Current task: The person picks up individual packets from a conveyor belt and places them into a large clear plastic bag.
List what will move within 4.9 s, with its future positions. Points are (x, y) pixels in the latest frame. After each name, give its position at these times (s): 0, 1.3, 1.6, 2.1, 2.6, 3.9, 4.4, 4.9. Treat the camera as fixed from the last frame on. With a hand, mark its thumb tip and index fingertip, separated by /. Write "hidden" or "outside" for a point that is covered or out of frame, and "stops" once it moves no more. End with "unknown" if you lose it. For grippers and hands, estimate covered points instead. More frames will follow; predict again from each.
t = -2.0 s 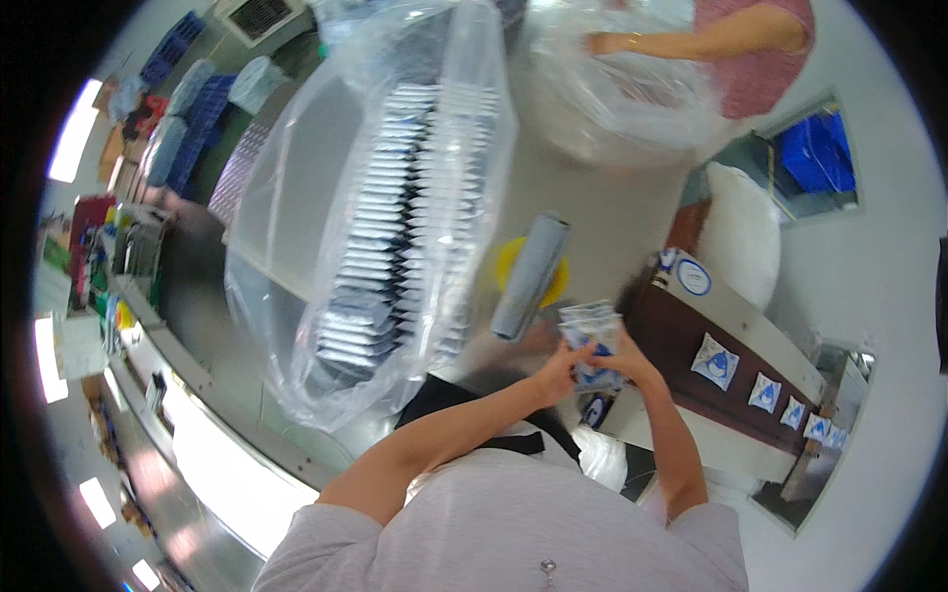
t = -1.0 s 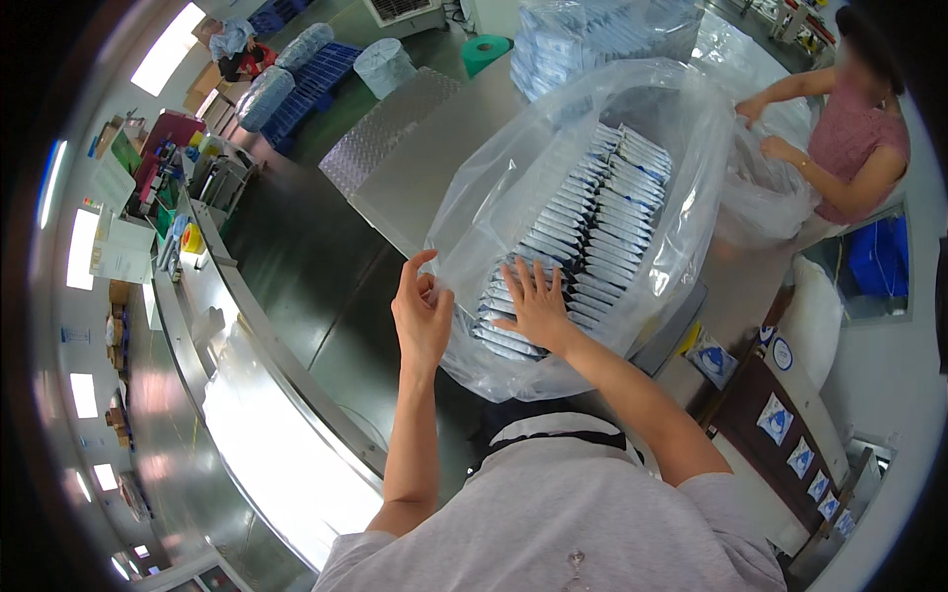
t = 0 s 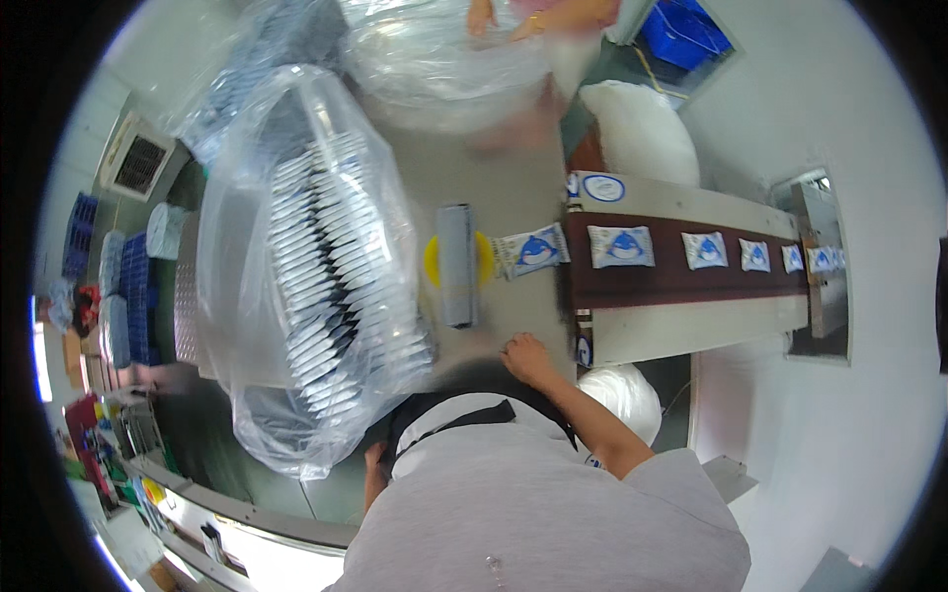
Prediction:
stack of blue-and-white packets: (532, 250) (539, 245) (526, 277) (523, 296) (514, 349) (292, 309) hidden hidden
left hand: (381, 444)/(376, 444) (397, 436)/(397, 433) (401, 447)/(400, 446) (384, 432)/(387, 432) (371, 455)/(373, 454) (210, 377)/(205, 364) (393, 439)/(394, 442) (383, 436)/(386, 438)
right hand: (500, 353)/(509, 350) (551, 241)/(540, 220) (540, 298)/(527, 256) (535, 317)/(528, 277) (527, 371)/(524, 332) (335, 324)/(327, 290) (501, 358)/(510, 350) (692, 243)/(686, 228)

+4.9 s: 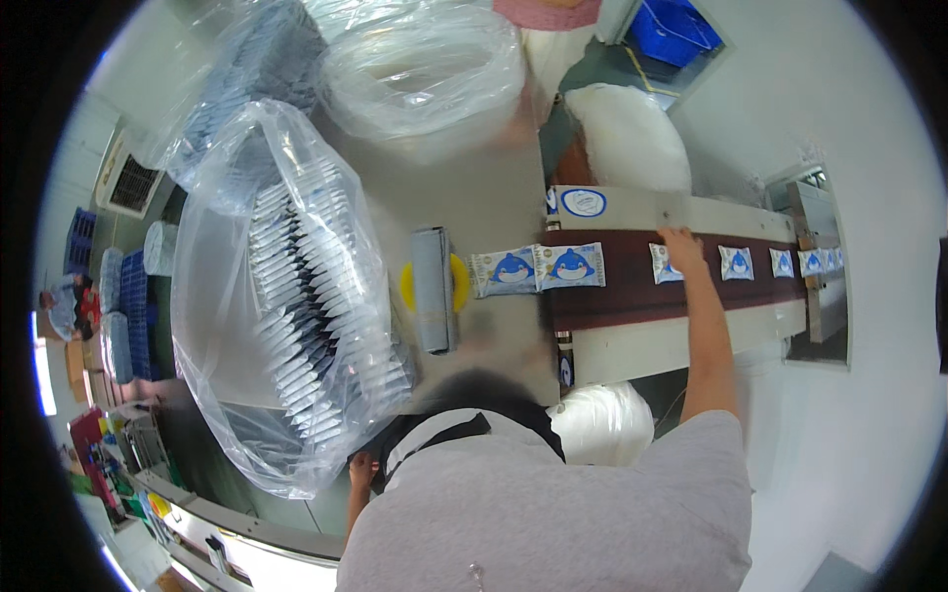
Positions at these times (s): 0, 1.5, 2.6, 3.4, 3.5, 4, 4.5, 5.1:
large clear plastic bag: (286, 300) (315, 303) (289, 303) (289, 303) (289, 303) (289, 303) (289, 303) hidden
stack of blue-and-white packets: (507, 271) (282, 264) hidden hidden hidden hidden hidden hidden
stack of blue-and-white packets: hidden hidden (508, 273) (508, 273) (508, 273) (508, 273) (511, 286) (464, 364)
left hand: (372, 452)/(375, 453) (385, 460)/(393, 463) (360, 435)/(363, 435) (377, 437)/(378, 437) (379, 439)/(379, 438) (388, 453)/(388, 451) (388, 456)/(386, 452) unknown
right hand: (667, 249)/(661, 234) (305, 288)/(284, 231) (504, 375)/(514, 371) (541, 286)/(545, 283) (598, 245)/(596, 238) (658, 265)/(652, 246) (523, 303)/(504, 257) (495, 381)/(468, 342)

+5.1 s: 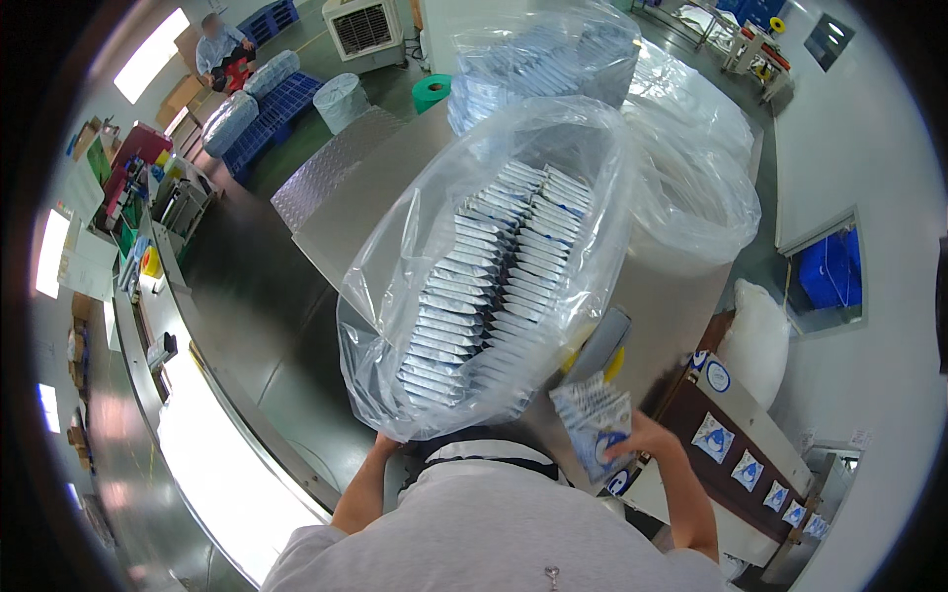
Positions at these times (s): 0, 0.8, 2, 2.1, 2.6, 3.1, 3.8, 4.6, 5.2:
large clear plastic bag: hidden hidden (479, 260) (479, 260) (479, 260) (479, 260) (485, 273) (484, 277) (495, 280)
stack of blue-and-white packets: (594, 426) (502, 219) hidden hidden hidden hidden hidden hidden hidden
stack of blue-and-white packets: hidden hidden (639, 386) (639, 386) (639, 386) (647, 389) (598, 424) (524, 187) hidden
right hand: (605, 454)/(597, 412) (482, 231)/(501, 197) (581, 431)/(584, 432) (585, 428)/(586, 429) (736, 459)/(742, 445) (653, 394)/(653, 372) (602, 446)/(595, 408) (508, 192)/(521, 165) (589, 440)/(591, 444)

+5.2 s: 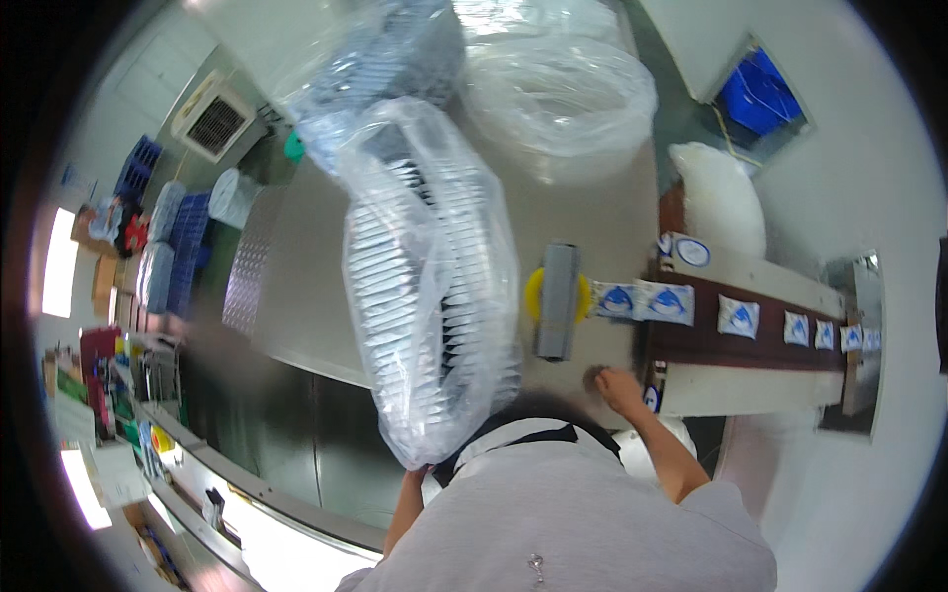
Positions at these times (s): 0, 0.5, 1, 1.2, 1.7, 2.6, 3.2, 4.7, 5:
large clear plastic bag: (430, 281) (418, 285) (444, 280) (412, 283) (418, 289) (406, 295) (426, 309) (426, 297) (413, 298)
stack of blue-and-white packets: (616, 300) (616, 300) (616, 300) (616, 300) (616, 300) (617, 381) (482, 341) hidden hidden
left hand: (430, 443)/(430, 441) (373, 430)/(373, 427) (410, 406)/(382, 367) (361, 422)/(352, 415) (358, 463)/(365, 457) (450, 389)/(471, 386) (536, 438)/(532, 433) (324, 409)/(341, 415) (305, 423)/(317, 421)
right hand: (599, 378)/(604, 380) (591, 391)/(594, 391) (637, 347)/(638, 346) (726, 295)/(723, 288) (725, 331)/(722, 309) (626, 396)/(627, 357) (514, 353)/(497, 316) (682, 324)/(682, 306) (770, 317)/(764, 299)

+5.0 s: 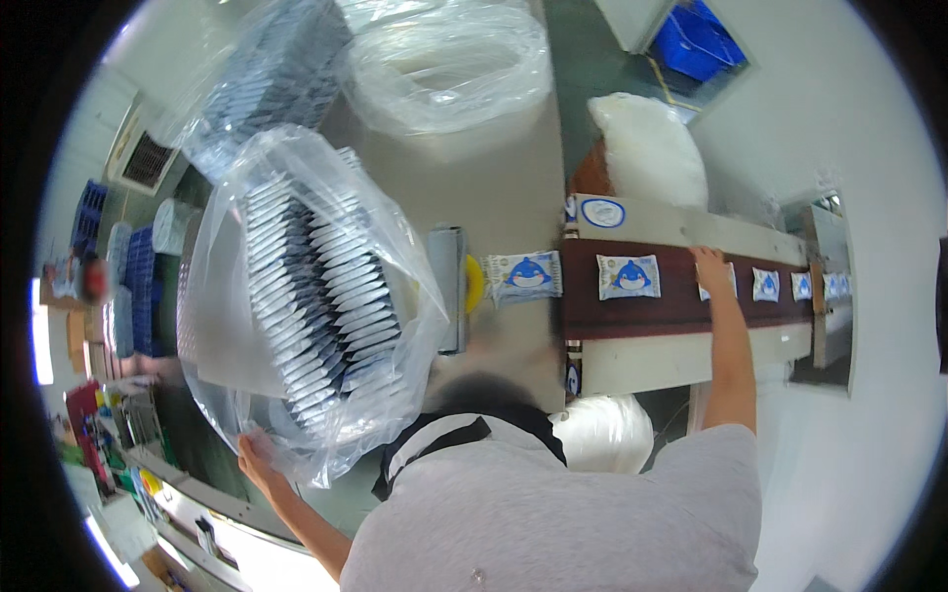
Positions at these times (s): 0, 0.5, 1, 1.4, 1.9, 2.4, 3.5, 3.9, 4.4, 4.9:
large clear plastic bag: (308, 306) (315, 308) (314, 310) (313, 314) (297, 325) (290, 326) (309, 306) (307, 310) stops
stack of blue-and-white packets: (524, 275) (524, 275) (513, 307) (508, 377) (315, 350) (314, 378) hidden hidden hidden hidden
stack of blue-and-white packets: hidden hidden hidden hidden hidden (524, 279) (524, 279) (524, 279) (524, 279) (517, 319)
left hand: (240, 436)/(251, 433) (247, 436)/(253, 441) (249, 436)/(260, 437) (262, 420)/(268, 425) (262, 413)/(268, 415) (267, 418)/(271, 418) (228, 430)/(237, 418) (230, 438)/(237, 429) (236, 440)/(241, 438) (243, 437)/(255, 447)
right hand: (702, 269)/(693, 250) (646, 276)/(646, 259) (531, 328)/(520, 275) (531, 379)/(530, 332) (368, 344)/(344, 298) (358, 340)/(347, 307) (510, 369)/(517, 363) (691, 252)/(691, 241) (619, 251)/(619, 235) (535, 339)/(528, 290)

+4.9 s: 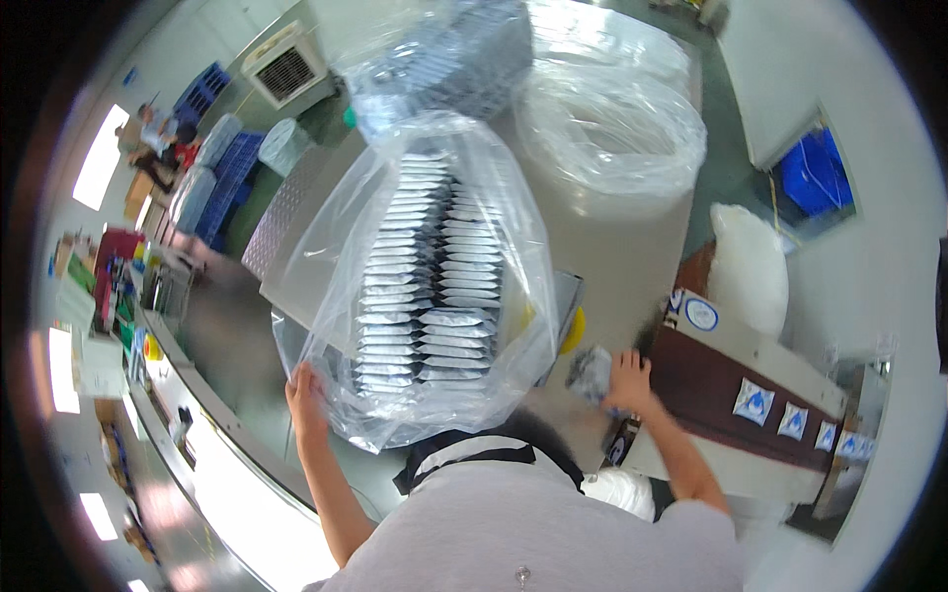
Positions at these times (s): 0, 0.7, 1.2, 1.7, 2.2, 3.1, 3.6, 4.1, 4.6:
large clear plastic bag: (422, 289) (400, 293) (398, 292) (431, 283) (431, 285) (418, 282) (424, 285) (422, 287) (405, 285)
stack of blue-and-white packets: (595, 376) (476, 264) (465, 285) (465, 285) hidden hidden hidden hidden hidden
stack of blue-and-white packets: hidden hidden (626, 346) (626, 346) (626, 346) (626, 346) (625, 343) (597, 410) (451, 245)
left hand: (303, 362)/(310, 376) (315, 352)/(323, 363) (317, 348)/(328, 358) (310, 346)/(317, 352) (297, 348)/(305, 345) (290, 350)/(294, 351) (300, 352)/(306, 364) (313, 347)/(318, 359) (312, 340)/(318, 353)
right hand: (602, 399)/(616, 355) (490, 296)/(510, 232) (498, 285)/(505, 258) (575, 423)/(588, 423) (564, 426)/(578, 425) (753, 404)/(755, 390) (630, 352)/(628, 325) (600, 421)/(627, 387) (477, 266)/(489, 227)

